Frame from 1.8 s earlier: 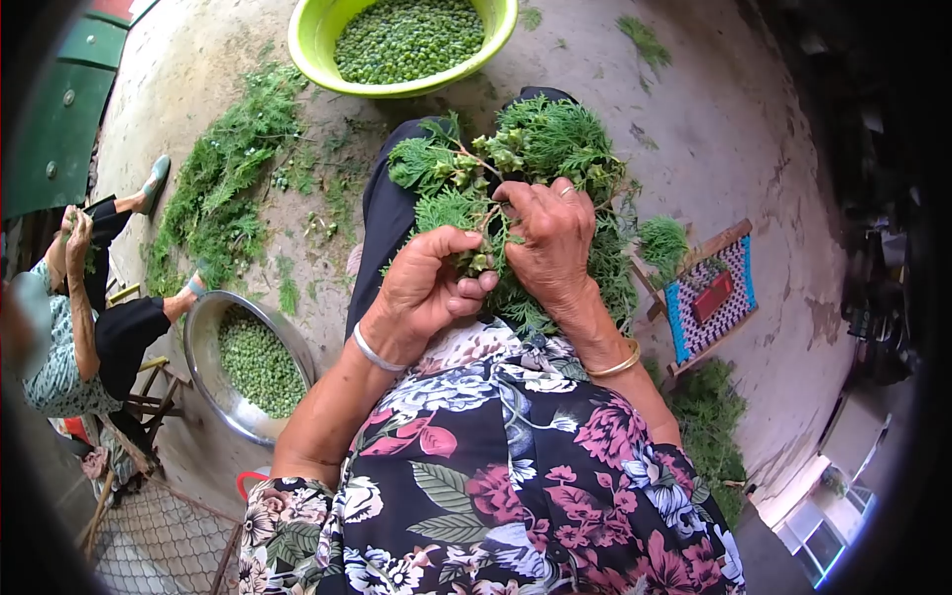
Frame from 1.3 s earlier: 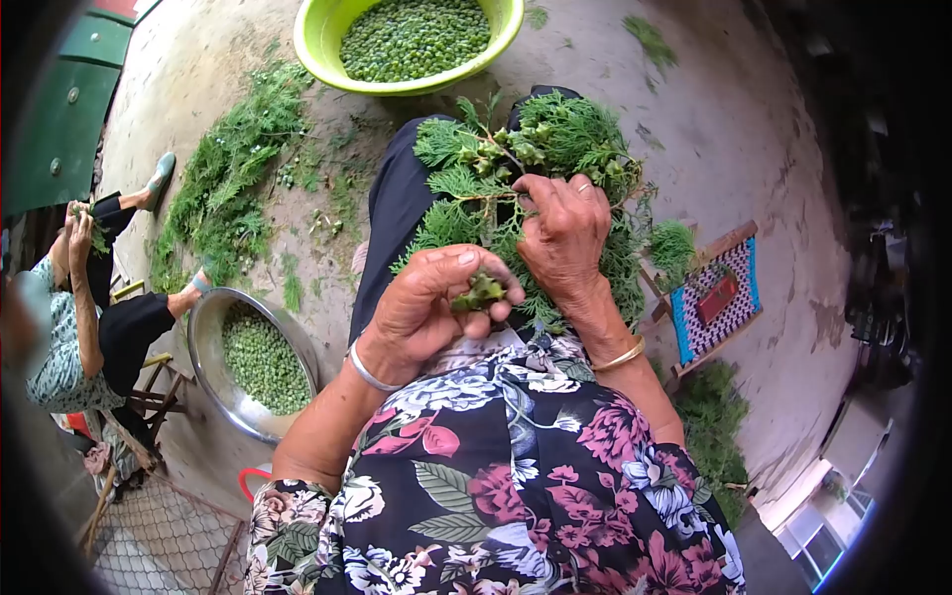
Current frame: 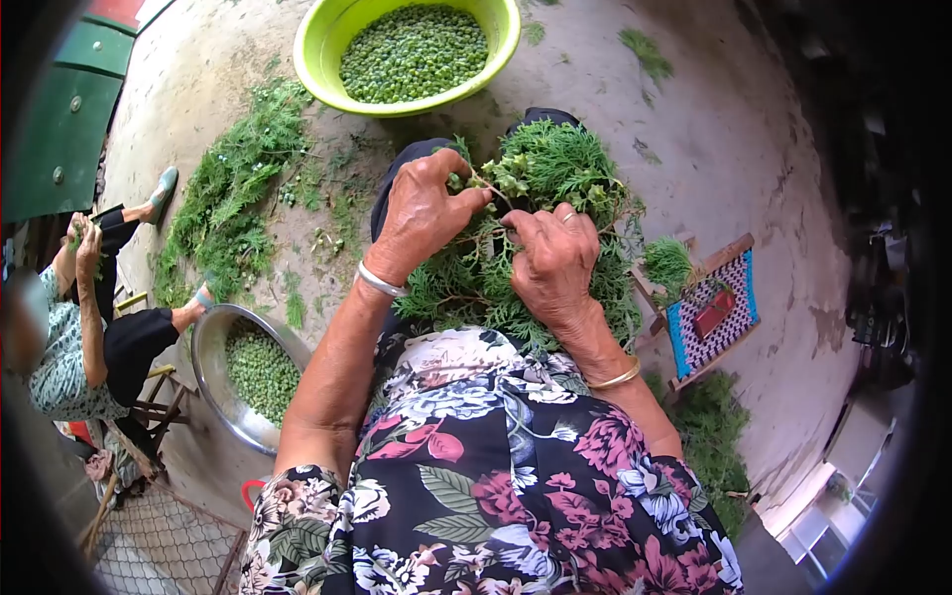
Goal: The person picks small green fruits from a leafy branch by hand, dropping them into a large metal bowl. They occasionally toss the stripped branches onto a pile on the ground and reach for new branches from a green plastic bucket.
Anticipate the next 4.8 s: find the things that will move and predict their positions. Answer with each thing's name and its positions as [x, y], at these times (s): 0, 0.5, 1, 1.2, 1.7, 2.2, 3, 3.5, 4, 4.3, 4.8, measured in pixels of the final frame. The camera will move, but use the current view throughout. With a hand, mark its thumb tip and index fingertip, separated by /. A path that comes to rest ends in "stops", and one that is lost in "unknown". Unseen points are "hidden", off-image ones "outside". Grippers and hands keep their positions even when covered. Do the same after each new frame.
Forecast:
handful of small green fruits: [457, 181] hidden hidden hidden [404, 183] hidden hidden hidden hidden hidden hidden
left hand: [486, 193]/[460, 182] [481, 200]/[462, 198] [465, 193]/[468, 185] [459, 189]/[461, 182] [397, 169]/[410, 173] [435, 202]/[436, 221] [441, 231]/[451, 231] [451, 202]/[457, 190] [462, 203]/[474, 190] [462, 198]/[475, 187] [467, 190]/[468, 181]

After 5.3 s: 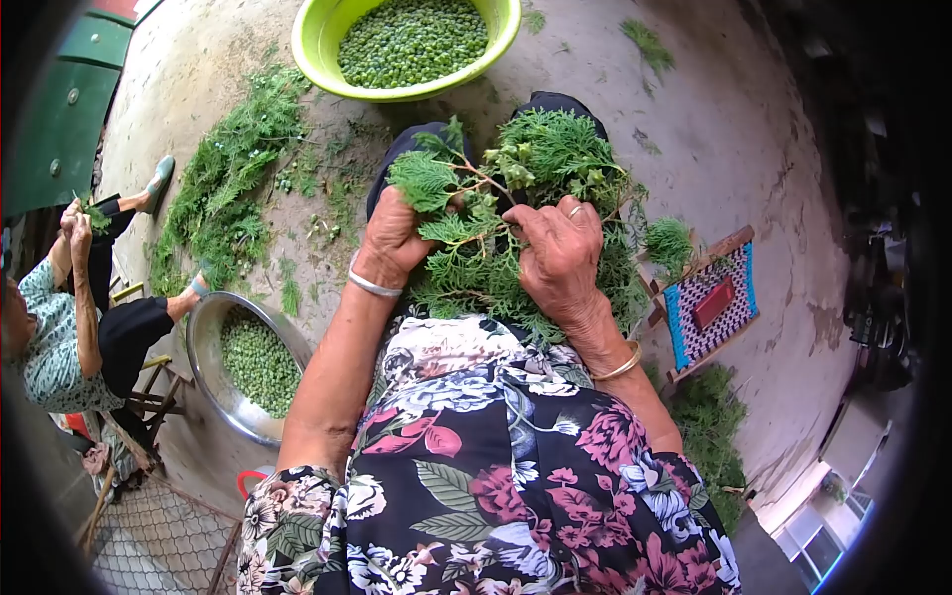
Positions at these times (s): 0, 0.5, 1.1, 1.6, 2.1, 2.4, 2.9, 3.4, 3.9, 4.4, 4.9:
leafy cypress branch: [510, 222] [509, 219] [505, 221] [504, 221] [504, 220] [504, 219] [497, 216] [503, 211] [500, 204] [501, 212] [504, 215]
left hand: [434, 174]/[449, 165] [455, 190]/[468, 176] [476, 205]/[474, 187] [453, 215]/[450, 195] [447, 212]/[442, 205] [407, 254]/[412, 236] [314, 136]/[348, 126] outside unknown

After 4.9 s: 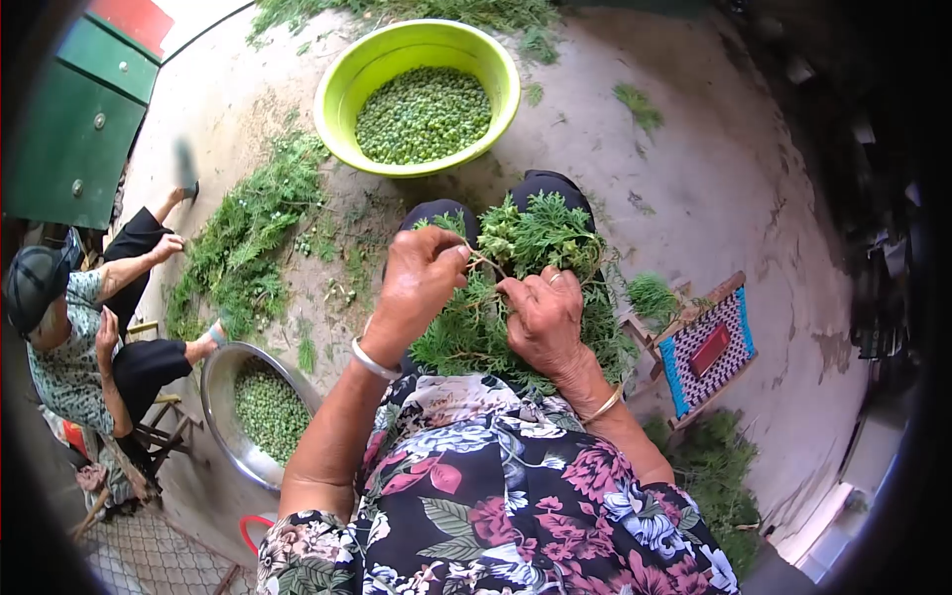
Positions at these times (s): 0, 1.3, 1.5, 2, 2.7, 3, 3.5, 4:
leafy cypress branch: [503, 286] [521, 285] [517, 290] [532, 299] [527, 307] [529, 307] [522, 300] [519, 304]
left hand: [466, 252]/[470, 249] [502, 305]/[514, 289] [474, 283]/[474, 265] [515, 269]/[517, 252] [497, 264]/[494, 268] [439, 234]/[454, 241] [513, 279]/[495, 247] [512, 277]/[500, 256]
right hand: [517, 306]/[508, 288] [530, 281]/[532, 272] [531, 290]/[532, 275] [548, 271]/[540, 268] [531, 277]/[529, 278] [531, 282]/[532, 285] [524, 293]/[529, 297] [523, 294]/[523, 296]

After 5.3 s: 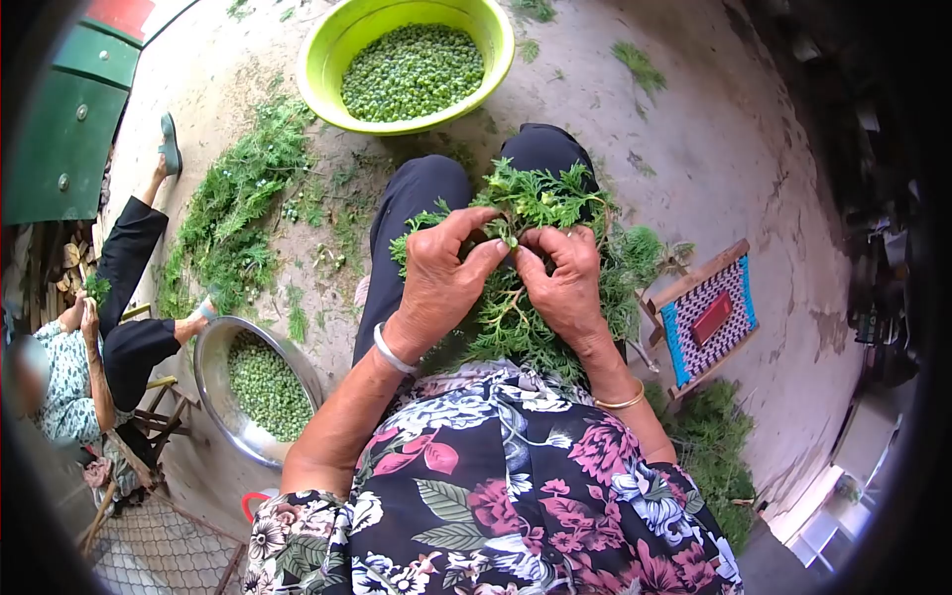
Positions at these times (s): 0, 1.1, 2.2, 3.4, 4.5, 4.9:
handful of small green fruits: [483, 232] [468, 226] [477, 261] [359, 169] hidden hidden
left hand: [498, 242]/[490, 222] [509, 238]/[499, 222] [502, 224]/[501, 201] [379, 174]/[382, 165] [473, 214]/[474, 206] [493, 244]/[485, 238]

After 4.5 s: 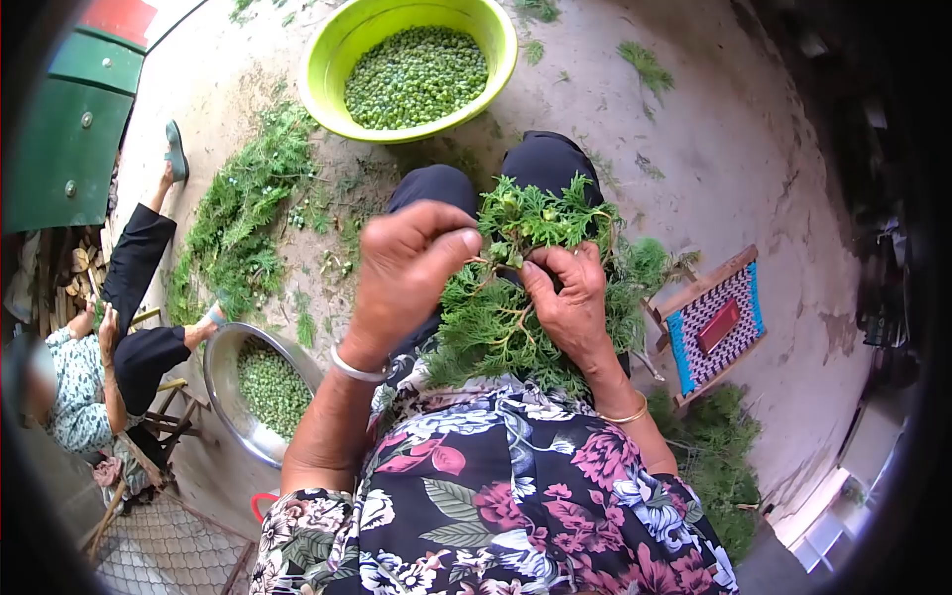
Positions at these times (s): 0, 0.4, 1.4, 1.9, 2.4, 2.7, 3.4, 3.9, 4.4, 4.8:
left hand: [470, 236]/[471, 227] [493, 261]/[485, 255] [455, 273]/[449, 278] [509, 276]/[488, 273] [448, 266]/[460, 246] [496, 242]/[481, 228] [497, 242]/[488, 223] [460, 233]/[461, 227] [499, 259]/[499, 244] [476, 237]/[482, 250]

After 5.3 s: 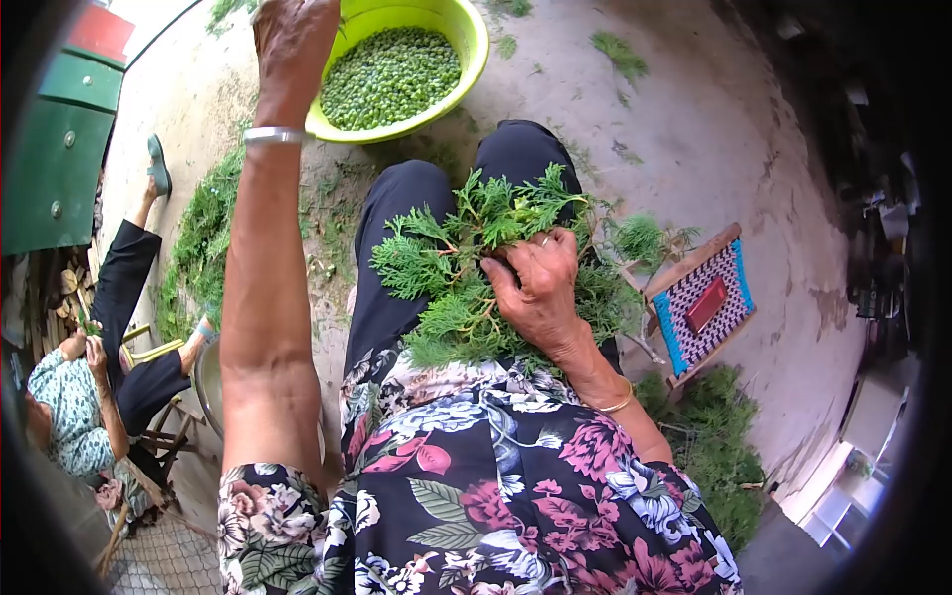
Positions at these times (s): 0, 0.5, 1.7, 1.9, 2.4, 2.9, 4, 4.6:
leafy cypress branch: [483, 268] [483, 261] [514, 287] [514, 292] [507, 290] stops
left hand: outside [399, 32]/[400, 42] [491, 221]/[503, 196] [502, 217]/[499, 209] [518, 217]/[524, 218] [486, 227]/[487, 195] [496, 226]/[497, 211] [411, 184]/[414, 168]
right hand: [491, 264]/[499, 260] [490, 262]/[505, 261] [603, 216]/[595, 187] [581, 258]/[584, 250] [548, 277]/[552, 266] [561, 264]/[562, 251] [553, 262]/[561, 249] [548, 266]/[555, 256]

